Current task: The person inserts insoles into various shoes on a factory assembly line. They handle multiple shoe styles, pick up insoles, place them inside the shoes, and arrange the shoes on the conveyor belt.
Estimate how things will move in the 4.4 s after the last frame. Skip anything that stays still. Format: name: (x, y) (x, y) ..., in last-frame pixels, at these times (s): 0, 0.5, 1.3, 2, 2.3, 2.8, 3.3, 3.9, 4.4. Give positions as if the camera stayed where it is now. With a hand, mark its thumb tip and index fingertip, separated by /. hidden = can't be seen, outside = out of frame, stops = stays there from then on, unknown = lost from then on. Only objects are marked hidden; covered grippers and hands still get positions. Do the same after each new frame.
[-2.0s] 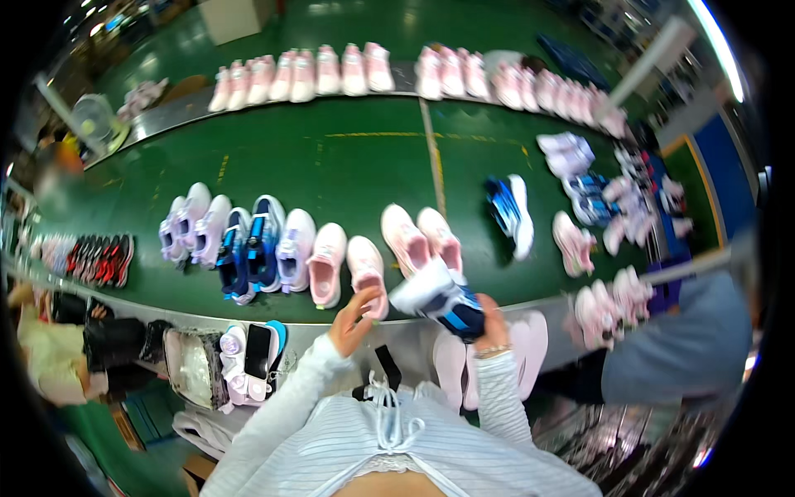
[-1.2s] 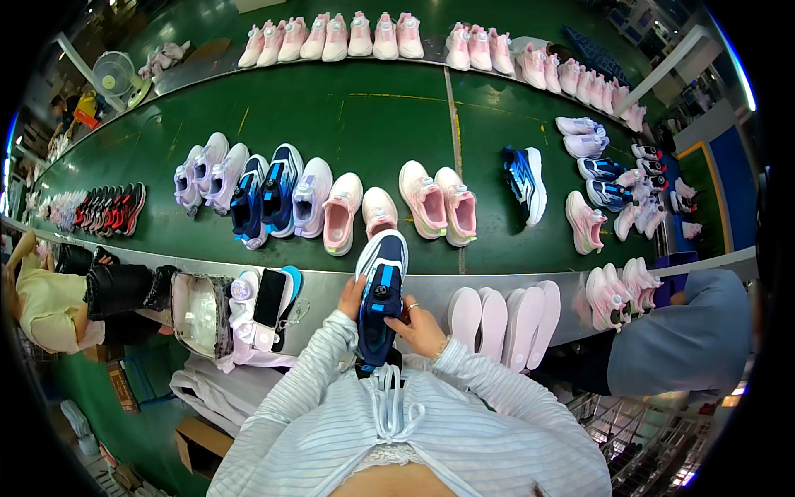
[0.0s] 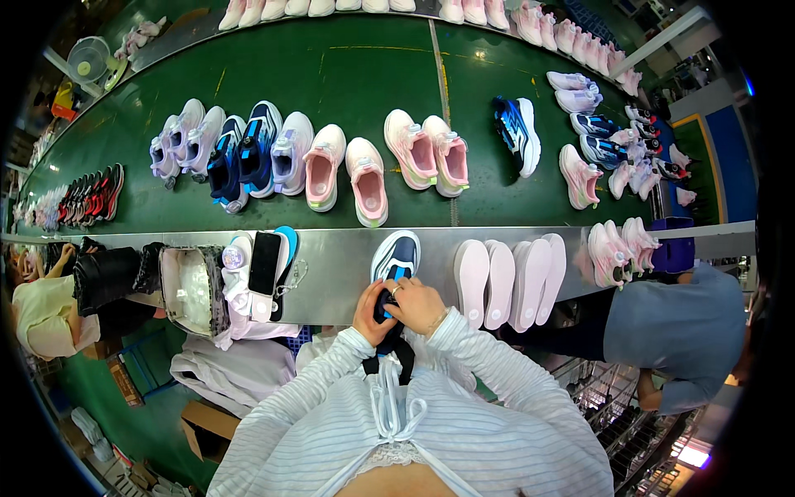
navy blue sneaker: (394, 276) (405, 275) (420, 273) (430, 273) (416, 282) (388, 262) (410, 265) stops
navy blue sneaker: (515, 135) (515, 135) (515, 135) (515, 135) (516, 129) (491, 220) (448, 265) (458, 262) (470, 263)
left hand: (394, 315)/(383, 284) (403, 312)/(391, 282) (424, 308)/(413, 277) (429, 316)/(405, 280) (401, 315)/(383, 289) (359, 289)/(351, 260) (439, 304)/(435, 267) (453, 296)/(449, 267) (465, 298)/(457, 265)
right hand: (387, 296)/(398, 283) (395, 301)/(405, 288) (412, 297)/(419, 287) (487, 198)/(507, 181) (516, 162)/(533, 163) (517, 156)/(515, 156) (450, 297)/(450, 279) (451, 284)/(457, 270) (467, 292)/(471, 276)

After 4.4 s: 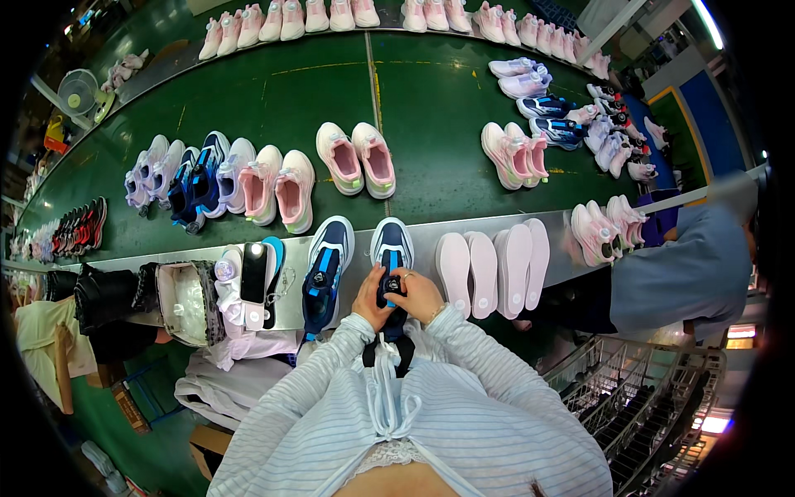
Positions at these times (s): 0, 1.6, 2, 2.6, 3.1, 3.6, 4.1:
navy blue sneaker: (325, 272) (413, 117) (341, 142) (359, 140) (365, 135) (364, 133) (357, 138)
navy blue sneaker: (391, 267) (443, 143) (365, 158) (392, 160) (397, 152) (395, 150) (387, 146)
navy blue sneaker: (544, 107) (544, 107) (542, 113) (554, 77) (437, 149) (425, 151) (425, 151)
navy blue sneaker: (556, 132) (556, 132) (549, 142) (557, 113) (473, 142) (468, 170) (462, 168)
left hand: (395, 302)/(382, 270) (427, 152)/(415, 150) (335, 183)/(325, 164) (375, 181)/(361, 171) (376, 168)/(363, 163) (377, 169)/(365, 161) (464, 182)/(457, 169)
right hand: (390, 296)/(395, 279) (543, 177)/(546, 167) (556, 125)/(569, 122) (577, 103)/(582, 99) (459, 160)/(467, 151) (485, 174)/(485, 172) (473, 178)/(474, 171)

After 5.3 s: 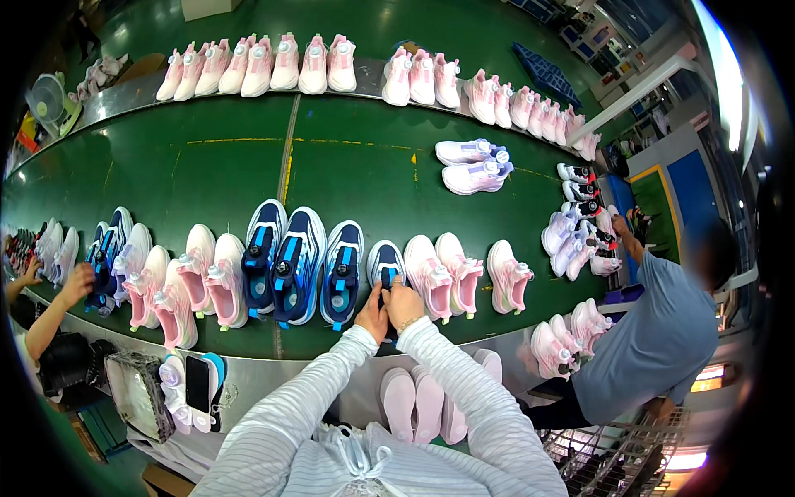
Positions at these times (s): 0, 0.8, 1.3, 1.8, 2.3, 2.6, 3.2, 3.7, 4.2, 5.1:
navy blue sneaker: (262, 255) (262, 255) (262, 255) (262, 255) (262, 255) (262, 255) (262, 255) (263, 237) (258, 232) (182, 250)
navy blue sneaker: (297, 265) (297, 265) (297, 265) (297, 265) (297, 265) (297, 265) (297, 265) (296, 258) (297, 252) (214, 266)
pair of pink sneakers: (161, 296) (161, 296) (161, 296) (161, 296) (161, 296) (161, 296) (161, 296) (161, 296) (161, 296) (116, 292)
left hand: (386, 306)/(376, 283) (389, 309)/(377, 283) (381, 304)/(376, 282) (381, 304)/(375, 280) (385, 308)/(383, 281) (383, 309)/(380, 282) (379, 306)/(378, 280) (266, 290)/(256, 281) (267, 272)/(264, 268) (120, 304)/(113, 303)
right hand: (385, 292)/(396, 284) (394, 300)/(398, 287) (394, 301)/(397, 289) (389, 301)/(397, 289) (385, 299)/(391, 287) (388, 302)/(392, 290) (380, 298)/(390, 290) (436, 299)/(454, 286) (453, 285)/(462, 277) (197, 360)/(190, 344)

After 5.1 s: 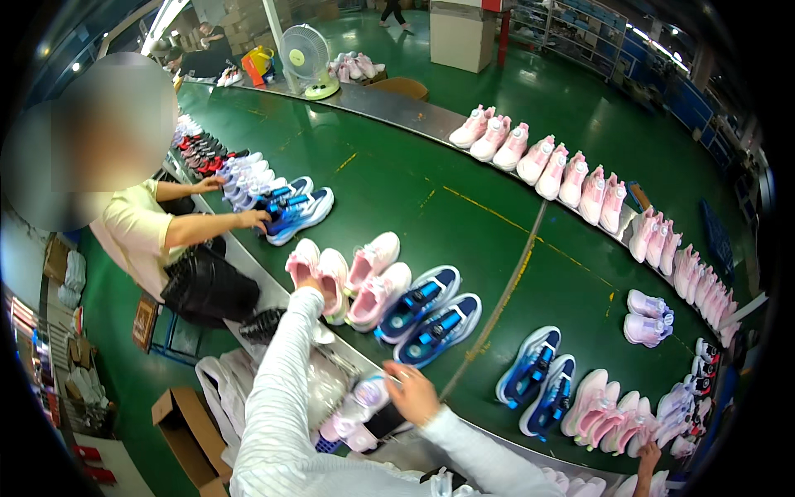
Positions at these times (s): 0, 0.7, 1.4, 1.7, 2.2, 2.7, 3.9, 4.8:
navy blue sneaker: (528, 367) (528, 367) (528, 367) (530, 380) (578, 375) (566, 402) (566, 402) (553, 386)
navy blue sneaker: (548, 395) (548, 395) (553, 384) (568, 397) (568, 397) (568, 397) (568, 397) (564, 388)
pair of lavender sneakers: (647, 318) (647, 318) (647, 318) (649, 321) (627, 317) (510, 344) (519, 354) (503, 357)
pair of pink sneakers: (318, 273) (346, 230) (329, 231) stops
left hand: (314, 284)/(306, 278) (365, 261)/(366, 247) (471, 363)/(473, 348) (493, 402)/(499, 370) (519, 427)/(522, 395) (487, 361)/(476, 341) (525, 320)/(519, 316) (565, 351)/(561, 352)
right hand: (392, 380)/(395, 365) (384, 324)/(390, 312) (536, 386)/(540, 394) (659, 341)/(660, 338) (646, 321)/(644, 322) (513, 366)/(518, 364) (548, 342)/(548, 331) (581, 373)/(578, 364)

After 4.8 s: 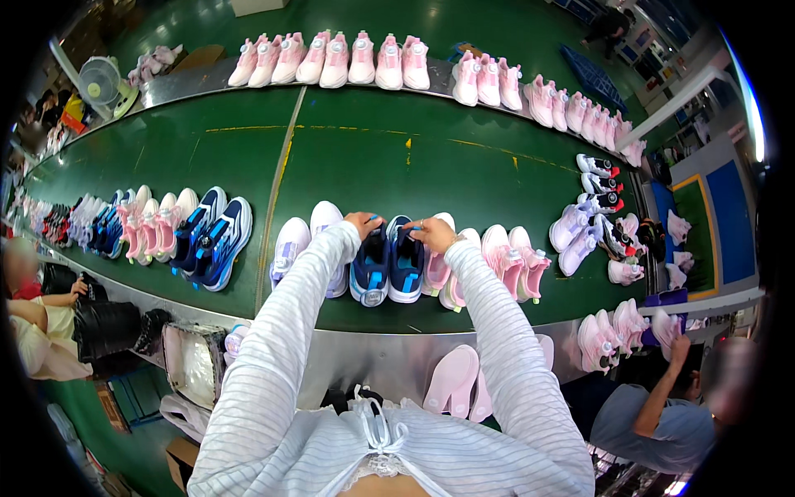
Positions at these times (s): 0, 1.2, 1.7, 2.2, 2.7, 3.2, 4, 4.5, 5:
navy blue sneaker: (199, 229) (212, 226) (218, 225) (206, 229) (204, 235) stops
navy blue sneaker: (224, 244) (230, 241) (231, 226) (214, 238) (231, 250) stops
pink sneaker: (439, 255) (439, 255) (439, 255) (439, 255) (439, 255) (439, 255) (428, 242) (433, 274) (429, 263)
pale pink insole: (443, 381) hidden hidden hidden (476, 367) (475, 372) (478, 360) (472, 327) (431, 279)
left hand: (382, 220)/(384, 222) (215, 219)/(216, 204) (229, 189)/(233, 186) (204, 192)/(211, 187) (370, 328)/(371, 323) (420, 352)/(424, 354) (421, 276)/(433, 271) (428, 283)/(420, 262) (425, 274)/(418, 275)
right hand: (414, 235)/(408, 228) (229, 248)/(225, 233) (237, 193)/(238, 189) (245, 255)/(248, 237) (472, 381)/(491, 370) (431, 376)/(451, 355) (469, 386)/(499, 366) (483, 360)/(490, 350) (425, 295)/(427, 295)

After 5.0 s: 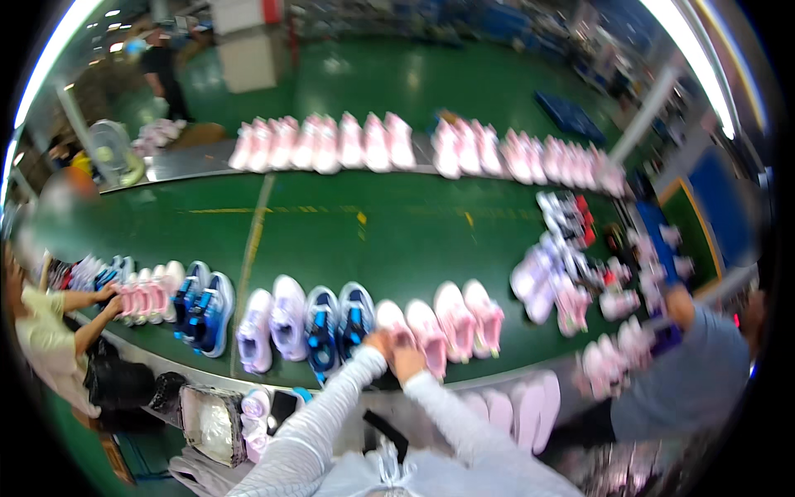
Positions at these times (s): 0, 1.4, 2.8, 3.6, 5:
pink sneaker: (393, 328) (387, 331) (375, 333) (375, 340) (375, 340)
pink sneaker: (427, 335) (427, 335) (427, 335) (427, 335) (410, 331)
pale pink insole: (497, 411) (497, 411) (502, 406) (439, 368) hidden
left hand: (392, 338)/(387, 339) (397, 359)/(393, 351) (353, 318)/(361, 314) (238, 399)/(238, 399) (414, 327)/(409, 319)
right hand: (393, 357)/(397, 357) (381, 375)/(387, 364) (492, 431)/(519, 418) (433, 361)/(430, 364) (404, 345)/(410, 332)

